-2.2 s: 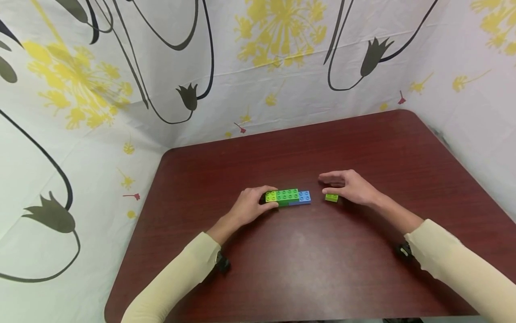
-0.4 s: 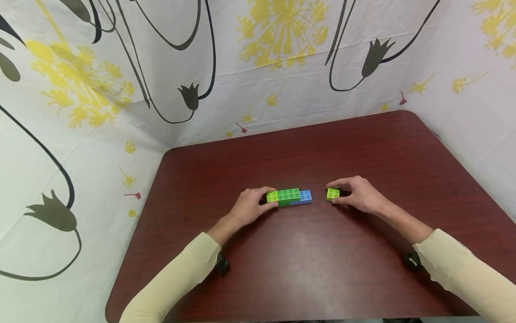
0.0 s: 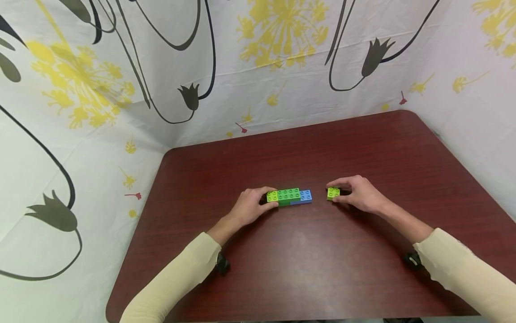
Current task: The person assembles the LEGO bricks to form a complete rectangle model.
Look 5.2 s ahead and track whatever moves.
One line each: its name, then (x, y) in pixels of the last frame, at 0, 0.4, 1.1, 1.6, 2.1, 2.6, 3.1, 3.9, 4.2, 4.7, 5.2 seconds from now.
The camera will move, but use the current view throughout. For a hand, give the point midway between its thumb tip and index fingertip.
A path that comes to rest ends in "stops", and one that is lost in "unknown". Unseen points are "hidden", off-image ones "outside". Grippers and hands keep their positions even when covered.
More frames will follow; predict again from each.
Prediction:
small lime green square brick: (333, 193) (332, 190) (322, 186) (314, 187) (308, 190) (306, 191) stops
right hand: (336, 193) (334, 190) (324, 185) (315, 188) (310, 191) stops

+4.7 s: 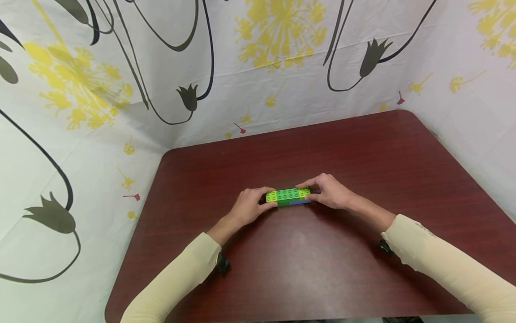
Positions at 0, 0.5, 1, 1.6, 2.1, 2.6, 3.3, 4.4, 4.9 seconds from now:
small lime green square brick: (304, 193) (304, 193) (304, 193) (304, 193) (304, 192) (304, 192) (304, 193) (304, 189) (303, 181)
left hand: (282, 198) (282, 198) (282, 198) (282, 198) (282, 197) (276, 194) (277, 196) (276, 193) (276, 188)
right hand: (305, 193) (305, 193) (305, 193) (305, 194) (305, 194) (310, 191) (310, 192) (310, 188) (310, 180)

